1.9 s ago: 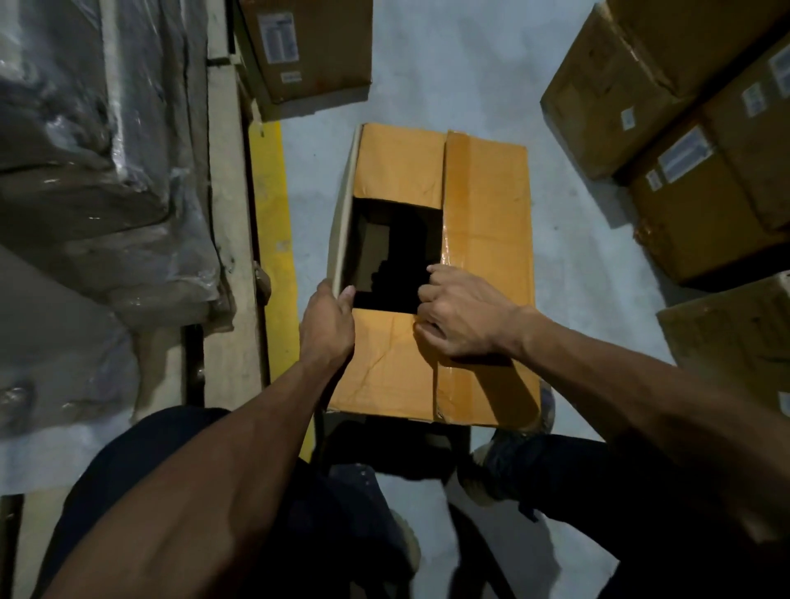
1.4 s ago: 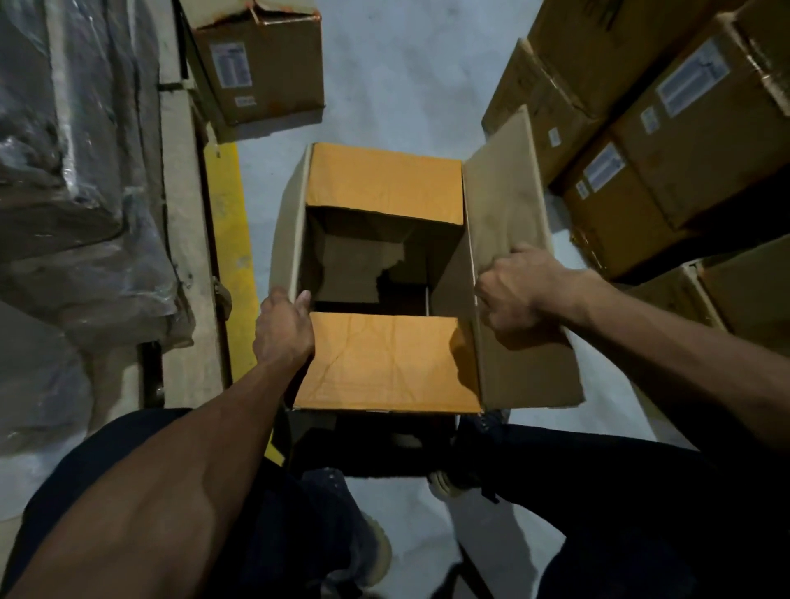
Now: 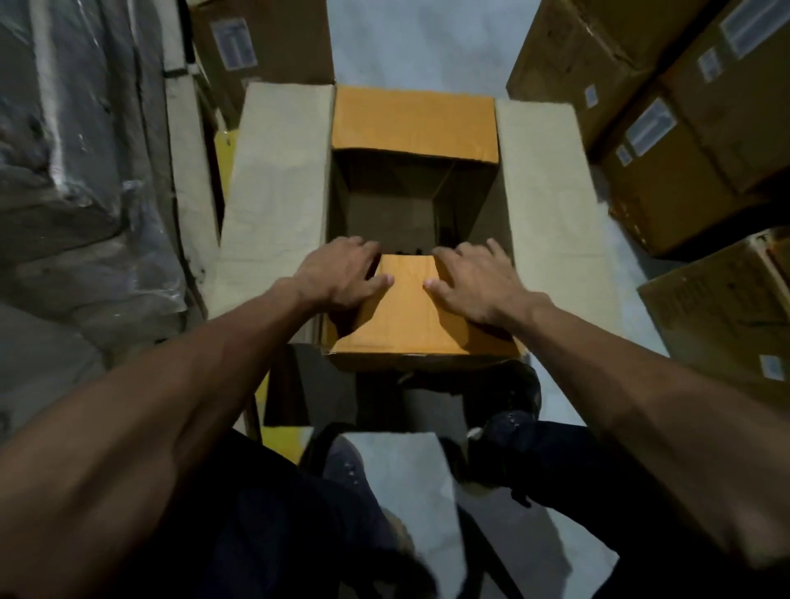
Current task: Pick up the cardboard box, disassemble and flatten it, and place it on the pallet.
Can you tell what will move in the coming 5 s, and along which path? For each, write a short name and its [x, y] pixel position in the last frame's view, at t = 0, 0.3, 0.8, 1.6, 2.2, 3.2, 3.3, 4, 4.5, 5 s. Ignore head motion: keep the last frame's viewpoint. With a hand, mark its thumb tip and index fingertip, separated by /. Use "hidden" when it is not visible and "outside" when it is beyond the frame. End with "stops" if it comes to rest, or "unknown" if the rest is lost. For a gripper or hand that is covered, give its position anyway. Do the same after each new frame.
orange printed cardboard box: [416, 228] [413, 232] [411, 275] [406, 291] [411, 321] [414, 303] [419, 297] [406, 312] [415, 299] [411, 299]
left hand: [394, 274]/[379, 253] [396, 254]/[369, 263] [396, 399]/[376, 375] [371, 427]/[375, 413] [416, 442]/[392, 405] [404, 89]/[409, 121] [438, 77]/[413, 119] [413, 177]/[408, 165] [373, 216]/[358, 164] [323, 319]/[317, 313]
right hand: [424, 276]/[434, 246] [435, 261]/[443, 266] [443, 400]/[452, 358] [441, 435]/[458, 413] [502, 309]/[533, 268] [494, 303]/[502, 295] [497, 302]/[503, 295] [492, 304]/[500, 290] [496, 304]/[506, 293] [503, 333]/[510, 319]

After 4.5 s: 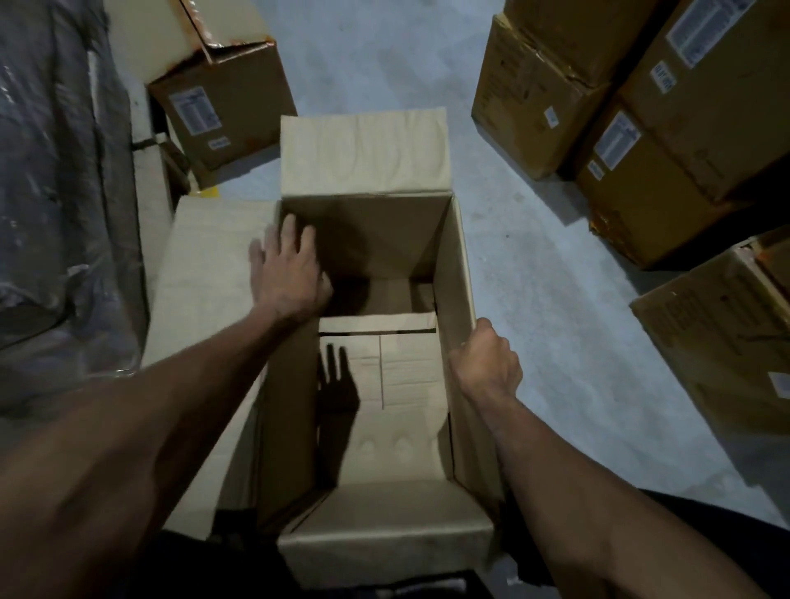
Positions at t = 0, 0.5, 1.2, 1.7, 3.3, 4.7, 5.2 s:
orange printed cardboard box: [377, 352] [373, 352] [355, 325] [377, 351] [370, 287] [404, 308] [415, 319]
left hand: [325, 271]/[304, 220] [284, 382]/[279, 375] [240, 365]/[233, 366] [236, 373]/[220, 353] [439, 442]/[414, 427] [234, 352]/[239, 312] [261, 391]/[262, 350]
right hand: [464, 349]/[474, 335] [472, 381]/[481, 363] [500, 345]/[500, 326] [546, 373]/[537, 356] [524, 305]/[525, 285] [587, 336]/[573, 314] [571, 333]/[561, 300]

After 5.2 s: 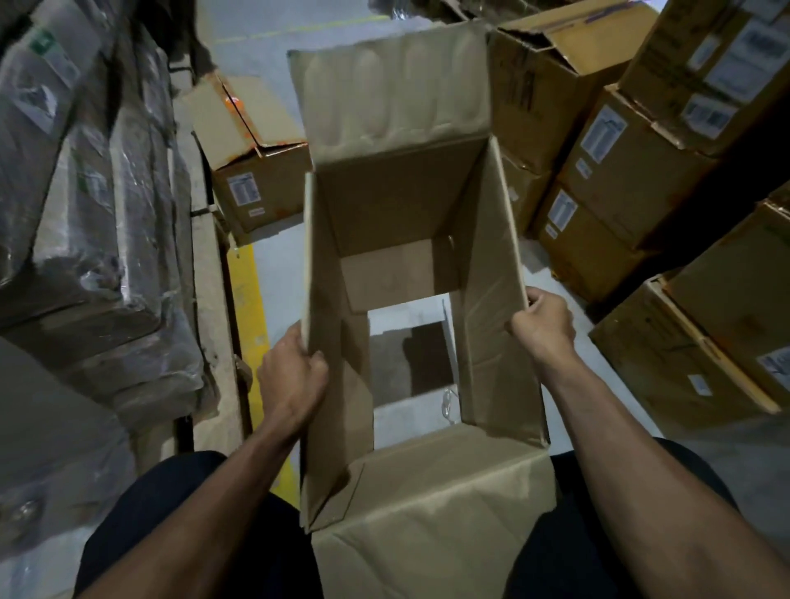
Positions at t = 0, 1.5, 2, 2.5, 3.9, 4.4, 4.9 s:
orange printed cardboard box: [413, 309] [388, 278] [390, 280] [392, 282] [523, 313] [403, 292] [370, 210]
left hand: [316, 354]/[316, 329] [390, 299]/[392, 296] unknown
right hand: [511, 317]/[505, 299] [486, 296]/[490, 271] unknown

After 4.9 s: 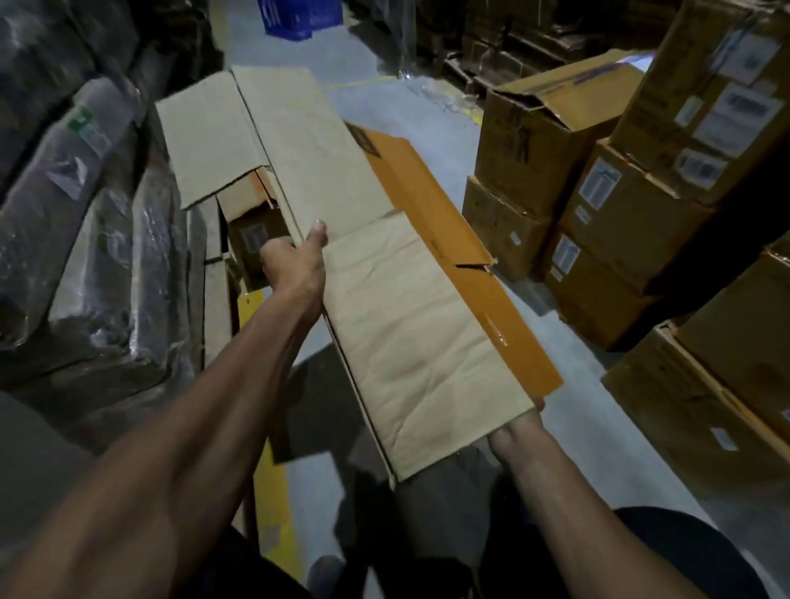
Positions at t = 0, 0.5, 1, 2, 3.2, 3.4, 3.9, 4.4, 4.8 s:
orange printed cardboard box: [370, 266] [415, 278] [437, 357] [388, 308] outside hidden hidden hidden outside
left hand: [319, 218]/[317, 253] [326, 203]/[324, 238] [317, 386]/[326, 394] [321, 376]/[314, 381] outside unknown
right hand: [481, 376]/[495, 389] [499, 349]/[510, 345] [468, 381]/[474, 365] [457, 356]/[474, 348] outside outside outside outside outside

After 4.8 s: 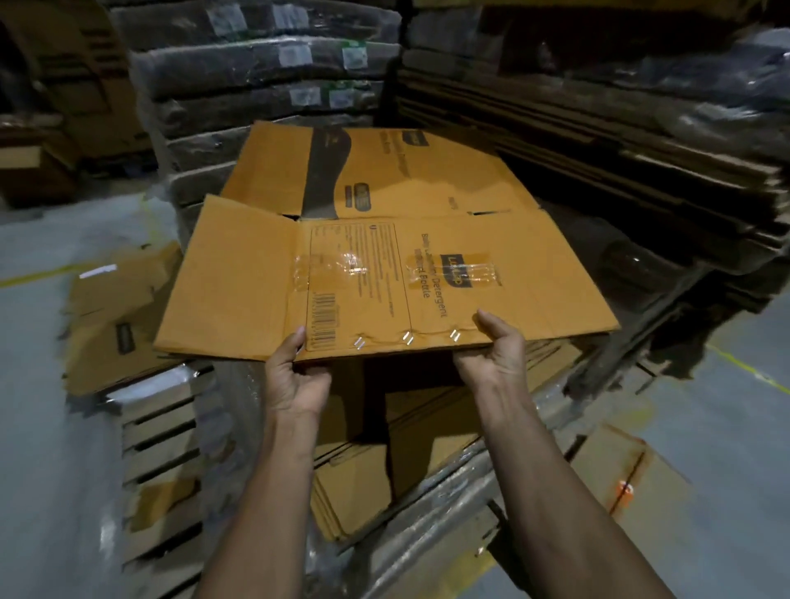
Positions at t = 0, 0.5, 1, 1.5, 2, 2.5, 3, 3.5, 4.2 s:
orange printed cardboard box: [383, 247] [377, 290] [380, 296] [383, 305] hidden hidden hidden hidden hidden
brown cardboard box with orange logo tape: [627, 500] [627, 500] [627, 500] [627, 500] [627, 500] [599, 508] [604, 511] [598, 574] outside
left hand: [312, 326]/[305, 310] [363, 376]/[367, 377] [411, 395]/[419, 400] [558, 453]/[547, 442] [613, 481]/[591, 456] [584, 500]/[558, 473] [593, 506]/[551, 484] [588, 537]/[551, 517] outside
right hand: [464, 313]/[471, 307] [453, 347]/[458, 340] [489, 369]/[482, 369] [607, 493]/[642, 507] [668, 524]/[692, 548] [626, 534]/[660, 559] [628, 541]/[661, 565] [637, 590]/outside outside

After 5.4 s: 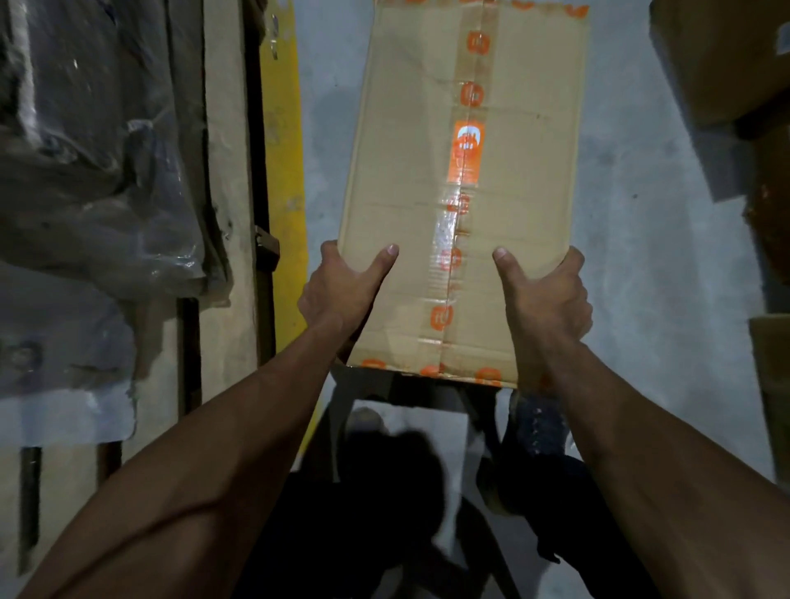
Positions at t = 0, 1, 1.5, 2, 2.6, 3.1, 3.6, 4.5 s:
brown cardboard box with orange logo tape: [459, 191] [466, 216] [488, 394] [557, 311] [579, 240] [542, 385] [516, 403] [497, 281]
left hand: [392, 245]/[346, 253] [381, 309]/[325, 297] [345, 408]/[296, 353] outside/[339, 383] [446, 469]/[375, 343] [446, 585]/[336, 329] [496, 495]/[338, 232] [417, 385]/[336, 330]
right hand: [504, 248]/[562, 253] [554, 341]/[585, 348] [707, 524]/outside outside [599, 500]/outside outside outside [553, 424]/[636, 398]

